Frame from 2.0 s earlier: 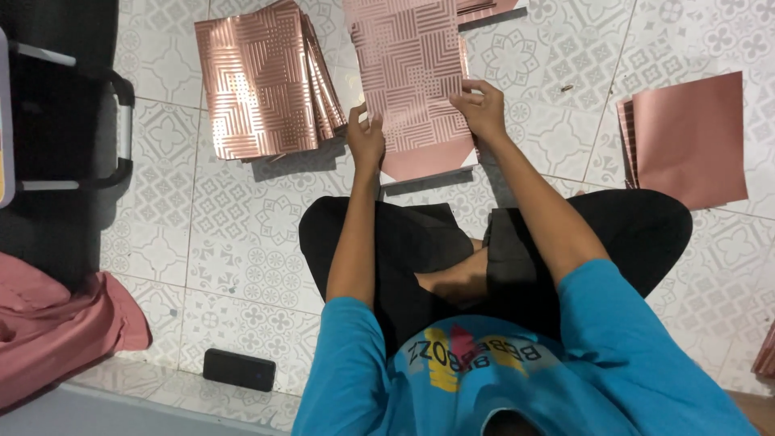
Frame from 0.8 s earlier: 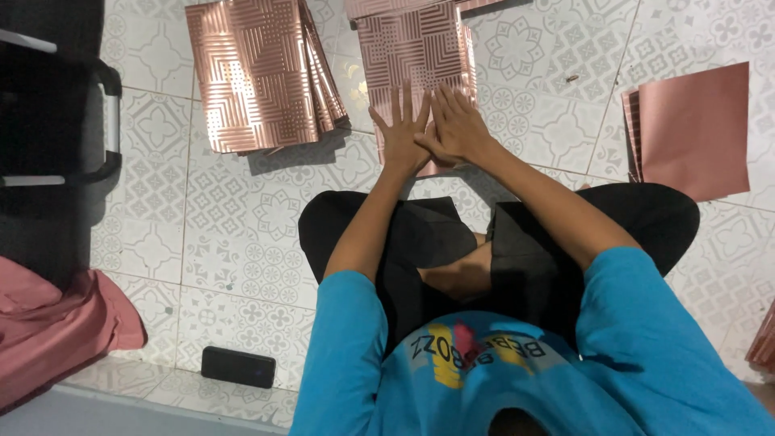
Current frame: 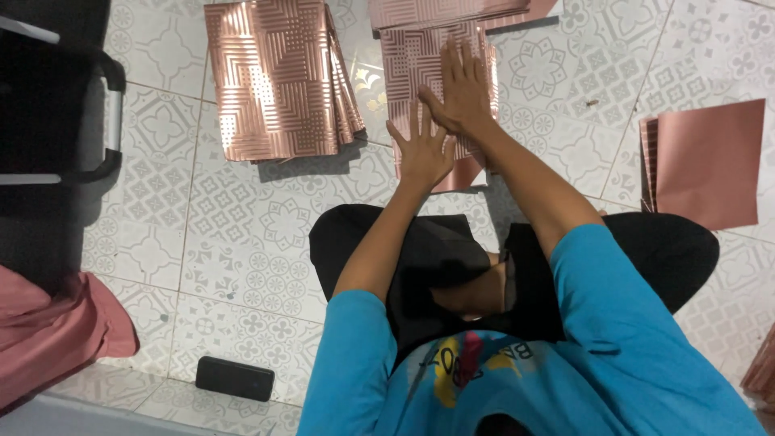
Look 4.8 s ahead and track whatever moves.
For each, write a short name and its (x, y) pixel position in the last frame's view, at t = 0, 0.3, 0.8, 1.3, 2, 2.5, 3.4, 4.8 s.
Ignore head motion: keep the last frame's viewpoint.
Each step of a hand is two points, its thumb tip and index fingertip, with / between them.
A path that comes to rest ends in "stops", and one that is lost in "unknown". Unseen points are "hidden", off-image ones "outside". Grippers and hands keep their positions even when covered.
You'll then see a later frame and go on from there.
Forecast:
rose-gold patterned paper bag: (436, 103) (436, 103) (436, 103) (436, 103) (436, 103) (436, 103) (446, 106) (504, 232)
left hand: (453, 138)/(452, 113) (452, 137)/(448, 108) (451, 141)/(448, 114) (452, 140)/(450, 117) (450, 133)/(445, 102) (446, 132)/(444, 101) (416, 128)/(394, 105) (480, 215)/(470, 188)
right hand: (418, 86)/(444, 42) (415, 73)/(444, 30) (423, 94)/(450, 55) (419, 84)/(448, 42) (447, 107)/(444, 67) (457, 187)/(450, 131) (485, 180)/(478, 157) (569, 172)/(573, 184)

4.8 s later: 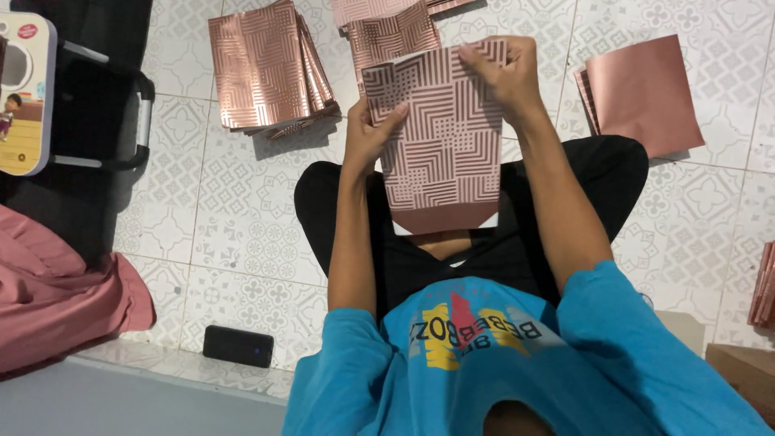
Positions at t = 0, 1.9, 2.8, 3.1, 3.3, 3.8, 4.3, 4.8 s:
rose-gold patterned paper bag: (440, 136) (398, 68) (403, 64) (402, 60) stops
left hand: (404, 104)/(400, 93) (370, 1)/(370, 10) (384, 68)/(384, 47) (380, 87)/(374, 70) (380, 87)/(355, 69) (369, 51)/(375, 28) (398, 76)/(384, 40) (401, 73)/(393, 60)
right hand: (459, 51)/(470, 67) (400, 79)/(401, 18) (423, 62)/(384, 61) (436, 81)/(431, 63) (423, 89)/(448, 65) (430, 25)/(416, 3) (418, 78)/(423, 33) (424, 78)/(420, 57)

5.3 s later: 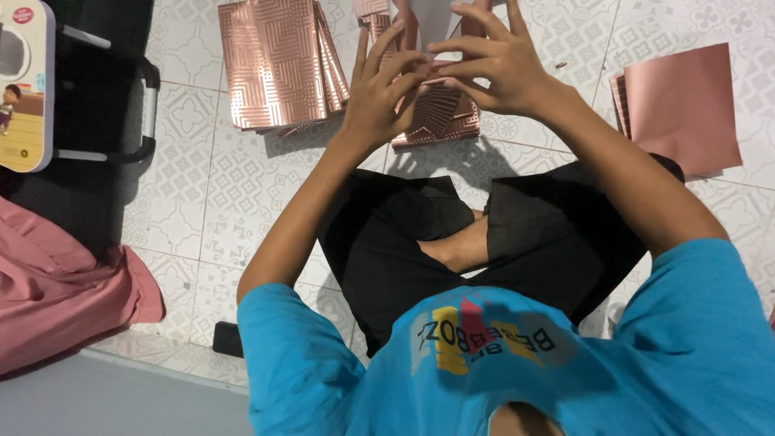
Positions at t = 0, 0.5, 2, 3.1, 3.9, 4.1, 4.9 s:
rose-gold patterned paper bag: (436, 67) (437, 68) (427, 62) (408, 69) (407, 64) stops
left hand: (425, 83)/(431, 69) (432, 79)/(431, 74) (405, 92)/(417, 70) (404, 75)/(399, 46) (393, 67)/(396, 56) (396, 69)/(403, 52) (388, 61)/(387, 56)
right hand: (440, 82)/(433, 72) (437, 78)/(438, 75) (453, 68)/(452, 68) (421, 84)/(431, 36) (409, 83)/(411, 65) (410, 78)/(410, 66) (413, 76)/(412, 67)

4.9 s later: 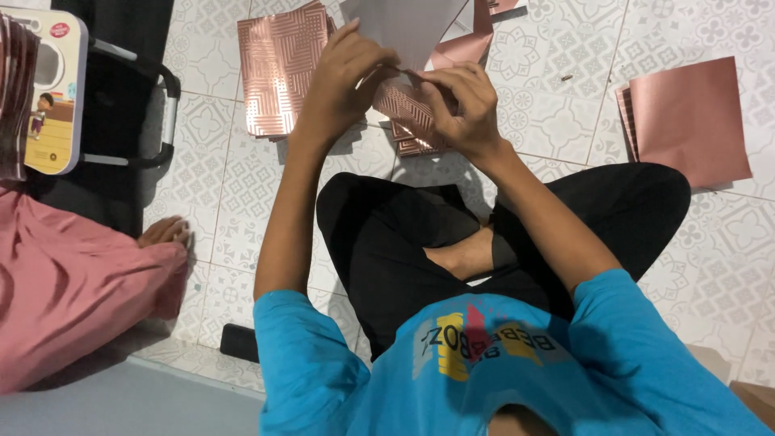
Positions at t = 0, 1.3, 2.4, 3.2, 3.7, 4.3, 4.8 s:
rose-gold patterned paper bag: (412, 70) (420, 69) (439, 70) (436, 73) (445, 66) (453, 65) (457, 70)
left hand: (398, 71)/(397, 66) (401, 61)/(408, 70) (380, 49)/(379, 63) (387, 18)/(393, 15) (420, 28)/outside (466, 104)/(448, 56) (467, 99)/(445, 66)
right hand: (421, 85)/(421, 77) (451, 82)/(450, 83) (481, 87)/(477, 45) (461, 83)/(456, 72) (468, 76)/(460, 58) (456, 92)/(441, 7) (455, 108)/(430, 25)

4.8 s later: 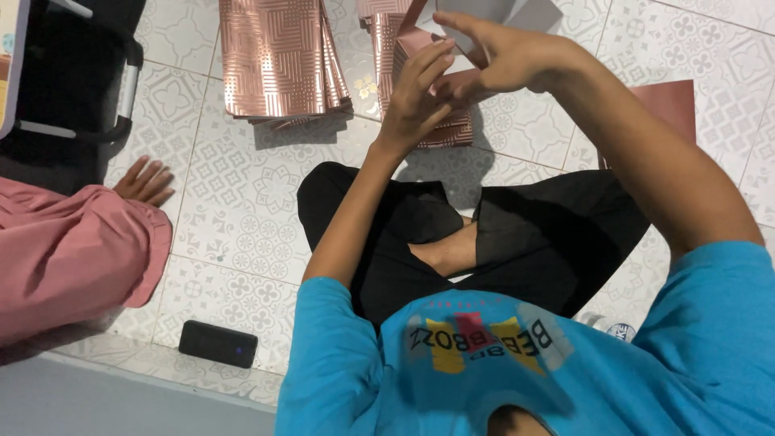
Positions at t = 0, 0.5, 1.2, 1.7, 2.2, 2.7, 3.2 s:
rose-gold patterned paper bag: (460, 63) (461, 62) (466, 59) (466, 54) (466, 56) (475, 80) (456, 30)
left hand: (464, 95)/(450, 57) (455, 86)/(443, 53) (453, 80)/(457, 79) (448, 85)/(443, 69) (453, 112)/(419, 26) (405, 92)/(426, 43) (482, 72)/outside
right hand: (457, 101)/(436, 14) (474, 91)/(445, 46) (478, 69)/(483, 72) (473, 59)/(498, 67) (469, 84)/(483, 81) (556, 116)/(571, 52) (498, 13)/(498, 24)

